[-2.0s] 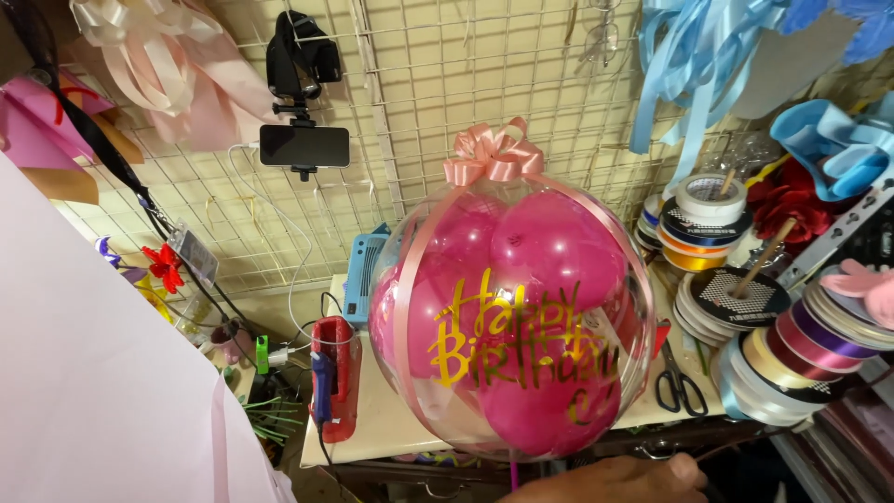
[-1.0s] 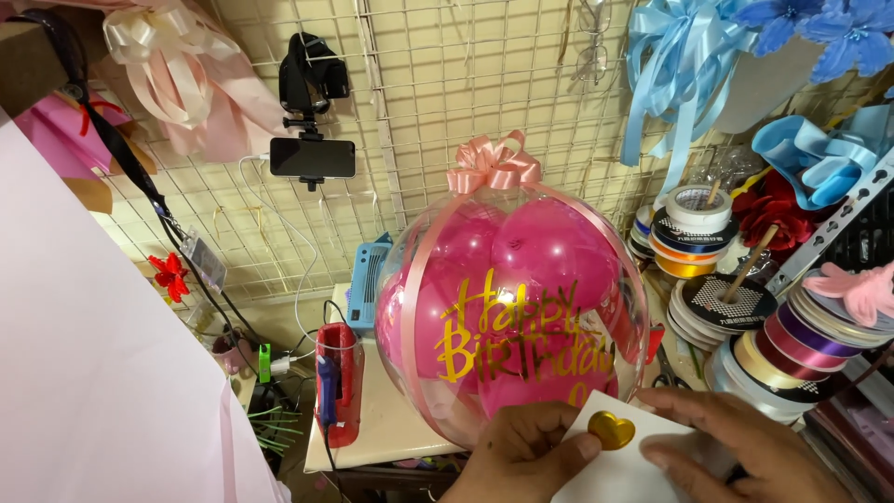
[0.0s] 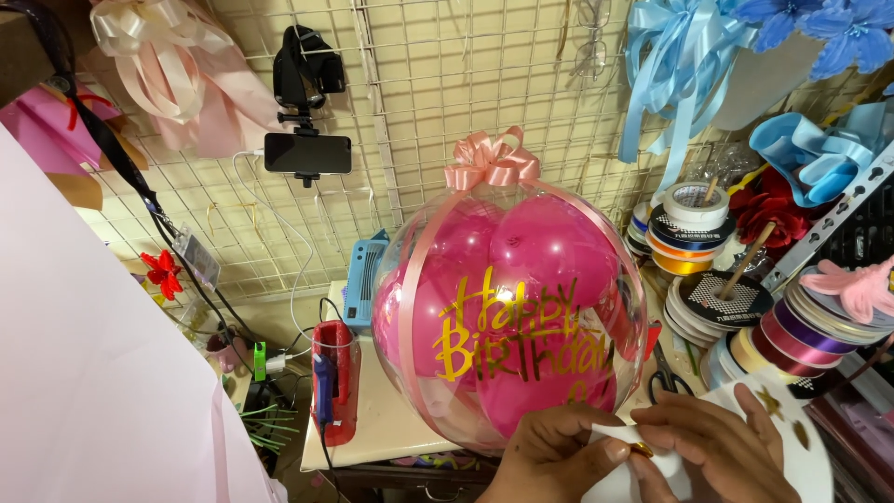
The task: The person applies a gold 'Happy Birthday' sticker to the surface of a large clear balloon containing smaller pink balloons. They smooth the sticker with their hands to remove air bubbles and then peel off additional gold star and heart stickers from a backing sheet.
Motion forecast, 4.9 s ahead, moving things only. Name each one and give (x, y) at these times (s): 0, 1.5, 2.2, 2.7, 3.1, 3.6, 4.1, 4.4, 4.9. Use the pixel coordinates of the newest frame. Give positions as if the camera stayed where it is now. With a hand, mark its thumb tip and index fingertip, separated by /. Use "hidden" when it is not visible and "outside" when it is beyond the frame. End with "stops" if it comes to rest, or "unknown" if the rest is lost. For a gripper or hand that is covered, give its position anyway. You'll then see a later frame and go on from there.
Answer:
white sticker backing sheet: (698, 461) (657, 472) (626, 432) (625, 443) (630, 453) (607, 427) (605, 435) (597, 399) (530, 351)
medium gold heart sticker: (640, 450) (622, 432) (633, 300) (612, 294) (602, 297) stops
large gold heart sticker: hidden hidden hidden hidden hidden hidden hidden (612, 471) (551, 466)
small gold heart sticker: (800, 435) hidden hidden hidden (693, 461) (698, 449) (703, 436) (719, 364) (695, 331)
left hand: (621, 447)/(636, 432) (605, 412)/(617, 424) (561, 414)/(579, 416) (559, 422)/(572, 424) (552, 416)/(567, 417) (545, 407)/(561, 408) (501, 391)/(506, 403) (432, 362)/(440, 368) (485, 472)/(509, 450)
right hand: (631, 445)/(641, 435) (638, 434)/(638, 446) (649, 302)/(649, 304) (622, 290)/(623, 294) (612, 298)/(613, 303) (594, 294)/(615, 273) (650, 272)/(628, 273) (751, 337)/(722, 288) (720, 331)/(735, 322)

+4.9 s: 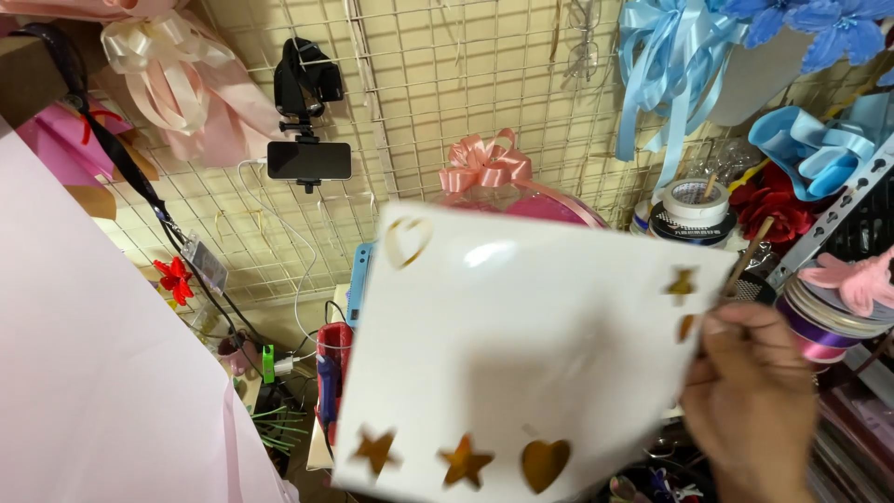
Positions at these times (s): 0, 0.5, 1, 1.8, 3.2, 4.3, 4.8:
white sticker backing sheet: (524, 349) (551, 308) (441, 335) (421, 302) (425, 304) (390, 332) (390, 328)
large gold heart sticker: (545, 462) (520, 392) (519, 367) (506, 348) (496, 344) (484, 350) (485, 340)
small gold heart sticker: (686, 327) (688, 306) (543, 248) (522, 247) (528, 244) (477, 249) (478, 244)
left hand: (483, 469)/(507, 447) (536, 424)/(526, 386) (511, 383)/(522, 380) (497, 359)/(493, 331) (473, 360)/(494, 359) (465, 360)/(468, 329) (464, 360)/(471, 333)
right hand: (709, 326)/(722, 317) (706, 309)/(711, 309) (530, 370)/(537, 330) (517, 350)/(514, 334) (496, 352)/(488, 325) (487, 354)/(489, 353) (484, 350)/(483, 344)

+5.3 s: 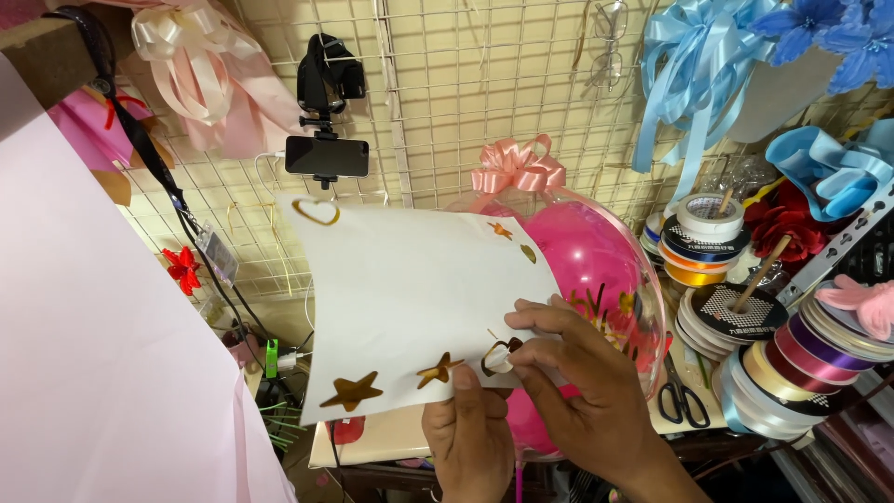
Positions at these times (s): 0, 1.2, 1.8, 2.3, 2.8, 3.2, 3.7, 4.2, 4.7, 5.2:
white sticker backing sheet: (419, 305) (484, 378) (481, 375) (478, 373) (493, 368) (486, 370) (466, 342) (453, 322) (545, 455) (553, 445)
large gold heart sticker: (511, 349) (661, 327) (646, 326) (639, 321) (637, 308) (635, 317) (647, 320) stops
small gold heart sticker: (528, 253) hidden hidden hidden hidden hidden (581, 354) (602, 366) (621, 431) (532, 383)
left hand: (459, 373)/(484, 379) outside/(418, 442) unknown
right hand: (523, 363)/(517, 363) (661, 316)/(663, 322) (646, 314)/(649, 323) (640, 318)/(645, 326) (627, 327)/(632, 284) (639, 300)/(644, 261) (698, 301)/(679, 284) (637, 349)/(701, 252) (592, 400)/(573, 275) (547, 408)/(571, 356)

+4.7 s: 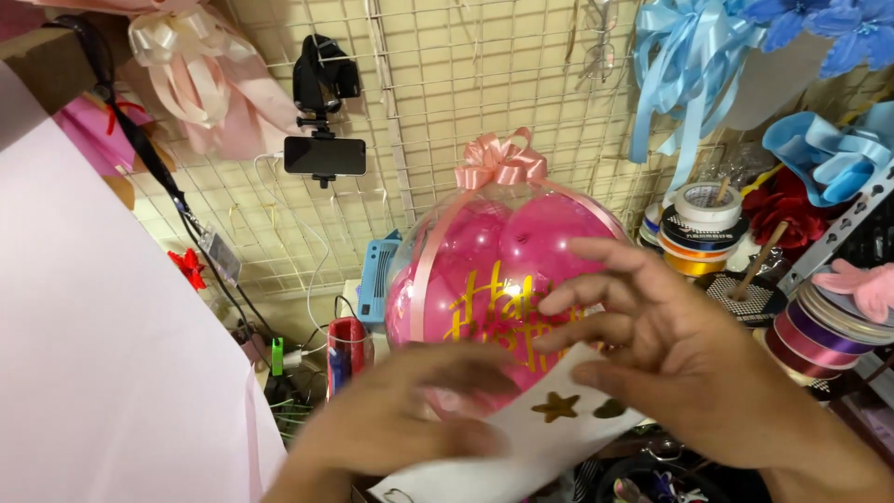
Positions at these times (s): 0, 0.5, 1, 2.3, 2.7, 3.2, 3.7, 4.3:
white sticker backing sheet: (538, 433) (546, 423) (536, 400) (553, 424) (571, 459) (576, 453) (575, 463) (566, 449)
small gold heart sticker: (610, 408) (524, 365) (537, 376) (573, 400) (593, 407) (567, 402) (580, 407) (708, 320)
left hand: (498, 445)/(523, 369) (520, 390)/(527, 357) (515, 386)/(504, 360) (511, 370)/(528, 347) (531, 408)/(552, 414) (558, 408)/(553, 407) (571, 424)/(571, 419) (573, 418)/(559, 415)
right hand: (582, 380)/(562, 259) (539, 388)/(560, 336) (533, 378)/(538, 365) (588, 402)/(595, 409) (623, 440)/(625, 458) (606, 390)/(611, 361) (600, 398)/(597, 420) (757, 342)/(741, 329)

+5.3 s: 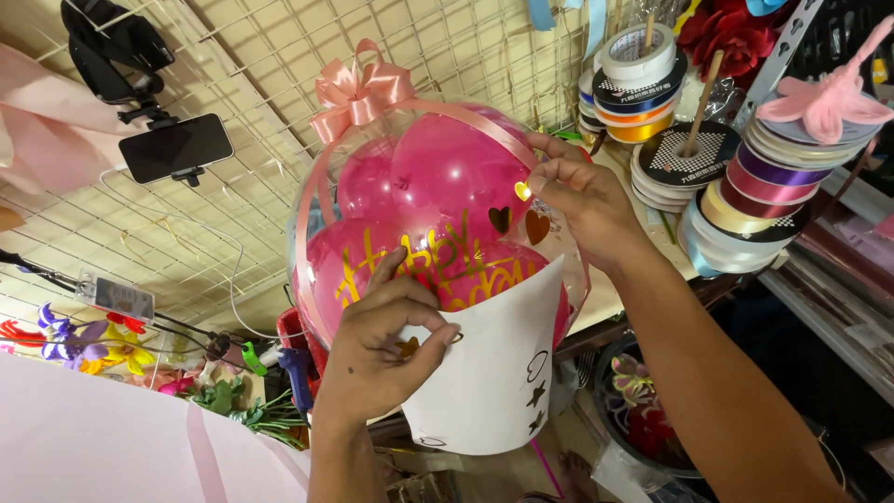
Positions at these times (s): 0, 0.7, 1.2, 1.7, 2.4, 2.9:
white sticker backing sheet: (482, 366) (487, 361) (485, 362) (473, 378) (429, 483) (463, 380)
small gold heart sticker: (524, 190) (520, 188) (522, 173) (520, 187) (507, 198) (507, 198)
left hand: (456, 327)/(443, 336) (454, 323)/(444, 331) (457, 321)/(444, 329) (449, 338)/(438, 344) (385, 418)/(376, 421) (356, 383)/(350, 335)
right hand: (530, 179)/(525, 184) (527, 181)/(520, 182) (515, 180)/(525, 171) (524, 168)/(536, 147) (543, 385)/(538, 302) (537, 331)/(547, 290)

